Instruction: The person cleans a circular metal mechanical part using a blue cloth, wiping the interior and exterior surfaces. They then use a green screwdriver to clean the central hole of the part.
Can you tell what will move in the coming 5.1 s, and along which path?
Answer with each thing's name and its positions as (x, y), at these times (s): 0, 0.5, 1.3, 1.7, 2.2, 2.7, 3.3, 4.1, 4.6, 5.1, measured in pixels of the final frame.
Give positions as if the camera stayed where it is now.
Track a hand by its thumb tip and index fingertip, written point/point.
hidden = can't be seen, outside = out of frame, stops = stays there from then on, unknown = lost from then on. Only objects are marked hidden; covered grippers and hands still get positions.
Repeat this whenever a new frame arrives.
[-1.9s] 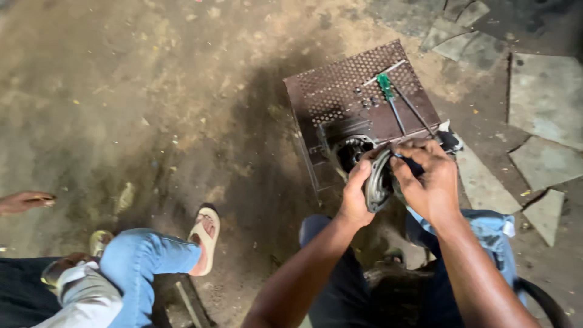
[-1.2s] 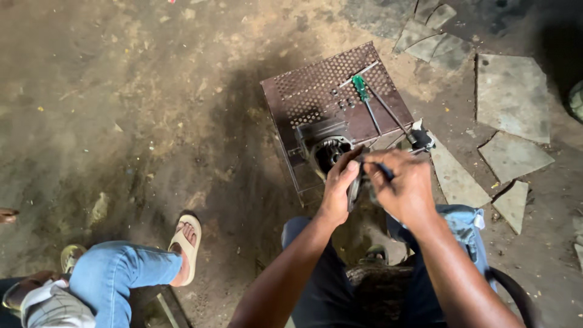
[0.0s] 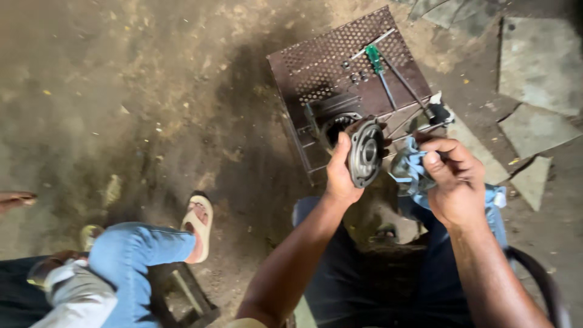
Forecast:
circular metal cover: (365, 154) (368, 157) (373, 165) (368, 161) (361, 159) (361, 162) (372, 169) (360, 153) (358, 155) (354, 156)
blue cloth: (426, 180) (426, 192) (442, 202) (460, 199) (460, 197) (461, 196) (459, 197) (448, 199) (445, 192) (450, 197)
left hand: (340, 134)/(369, 120) (348, 143)/(376, 124) (353, 145)/(383, 129) (343, 136)/(378, 130) (334, 143)/(379, 126) (339, 145)/(373, 137) (365, 150)/(388, 136) (339, 134)/(361, 123) (332, 139)/(370, 128) (329, 140)/(370, 121)
right hand: (426, 155)/(426, 148) (412, 147)/(411, 140) (387, 154)/(392, 138) (394, 146)/(394, 133) (394, 156)/(395, 145) (396, 143)/(394, 137) (397, 144)/(400, 141) (360, 190)/(361, 181) (409, 146)/(409, 142) (388, 157)/(390, 154)

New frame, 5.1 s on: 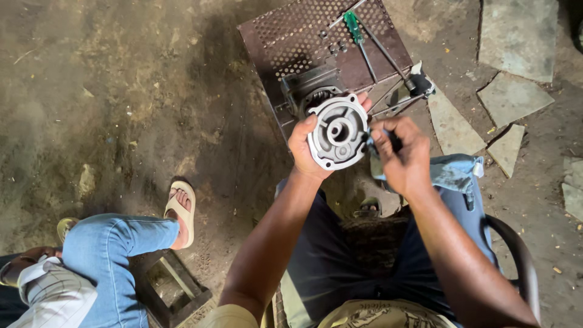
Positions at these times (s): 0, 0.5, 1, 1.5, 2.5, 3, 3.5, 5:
circular metal cover: (338, 133) (337, 131) (333, 132) (316, 127) (308, 115) (311, 119) (311, 122) (323, 136)
blue cloth: (437, 170) (442, 171) (448, 174) (453, 98) (397, 42) (394, 50) (387, 48) (398, 42)
left hand: (310, 118)/(354, 94) (306, 116)/(348, 92) (303, 115)/(340, 91) (282, 114)/(319, 92) (271, 106)/(308, 82) (275, 109)/(313, 86) (275, 111)/(312, 88) (284, 118)/(335, 94)
right hand: (374, 132)/(375, 129) (387, 150)/(385, 145) (448, 189)/(445, 172) (476, 61)/(491, 66) (396, 49)/(401, 44) (398, 49)/(402, 42) (391, 49)/(392, 35) (379, 142)/(374, 145)

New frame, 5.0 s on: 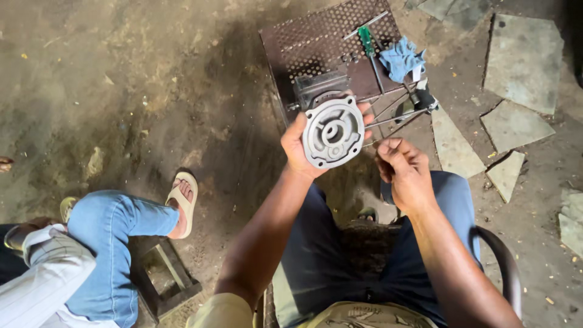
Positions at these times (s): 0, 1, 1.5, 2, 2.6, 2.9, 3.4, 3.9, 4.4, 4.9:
circular metal cover: (333, 133) (377, 130) (351, 118) (350, 114) (349, 112) (347, 112) (355, 117) (353, 119) stops
green-handled screwdriver: (369, 53) (369, 53) (369, 53) (369, 53) (369, 53) (369, 53) (369, 53) (369, 53) (379, 46) (371, 62)
left hand: (299, 112)/(349, 95) (352, 130)/(346, 102) (332, 117)/(325, 95) (334, 115)/(325, 95) (333, 114)/(324, 93) (333, 114)/(323, 93) (339, 111)/(328, 94) (355, 132)/(334, 95) (364, 152)/(340, 95) (359, 151)/(339, 97)
right hand: (385, 146)/(380, 149) (402, 133)/(397, 145) (374, 115)/(370, 116) (372, 111)/(365, 108) (370, 109)/(365, 110) (371, 109)/(368, 110) (393, 96)/(393, 85) (368, 84)/(367, 78) (379, 64)/(386, 55) (375, 71)/(379, 65)

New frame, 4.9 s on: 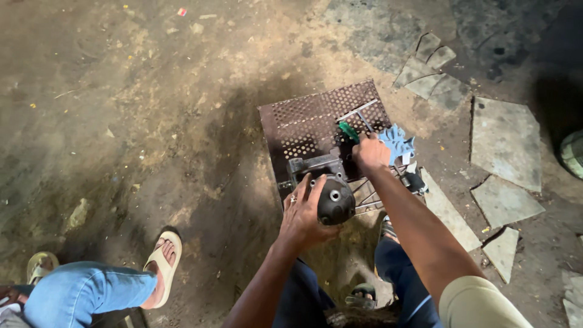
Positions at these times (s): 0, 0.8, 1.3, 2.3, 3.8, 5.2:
blue cloth: (397, 144) (397, 144) (408, 124) (368, 238) (382, 146) (382, 146)
green-handled screwdriver: (355, 138) (434, 148) (424, 127) (462, 215) (438, 152) (398, 158)
left hand: (339, 231)/(321, 176) (345, 214)/(326, 170) (340, 204)/(322, 167) (374, 229)/(379, 212) (342, 231)/(327, 169) (333, 230)/(320, 174)
right hand: (359, 146)/(363, 140) (412, 150)/(422, 145) (411, 131)/(418, 128) (447, 223)/(440, 219) (427, 150)/(430, 149) (385, 157)/(386, 156)

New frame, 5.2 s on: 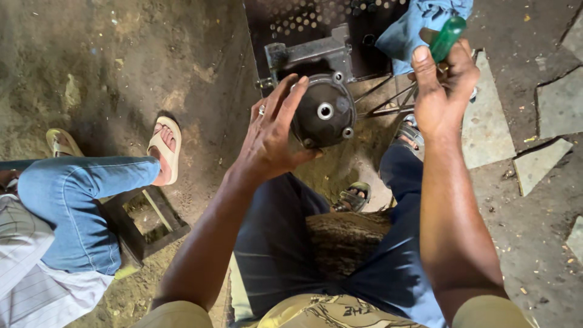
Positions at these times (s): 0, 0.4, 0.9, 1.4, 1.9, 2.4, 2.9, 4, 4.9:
green-handled screwdriver: (441, 48) (450, 48) (399, 97) (381, 103) (366, 114) (359, 121) (359, 123) (355, 123) (354, 125)
right hand: (418, 49)/(421, 44) (427, 52)/(437, 45) (382, 107)/(477, 61) (368, 117)/(436, 81) (389, 133)/(408, 100) (381, 150)/(391, 116) (377, 148)/(392, 124) (377, 147)/(386, 124) (371, 152)/(383, 124)

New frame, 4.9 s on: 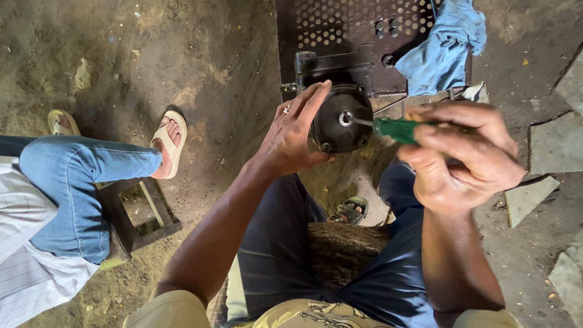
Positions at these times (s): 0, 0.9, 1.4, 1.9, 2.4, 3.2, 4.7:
green-handled screwdriver: (392, 128) (386, 134) (390, 127) (390, 132) (385, 131) (383, 133) (381, 139)
left hand: (331, 160)/(325, 80) (330, 159)/(324, 80) (331, 160)/(324, 81) (331, 160)/(325, 81) (332, 160)/(325, 83) (330, 161)/(323, 82) (333, 149)/(321, 66)
right hand: (407, 155)/(419, 131) (397, 175)/(415, 143) (406, 160)/(418, 128) (405, 161)/(420, 137) (401, 164)/(412, 131) (394, 172)/(411, 143) (391, 143)/(416, 119)

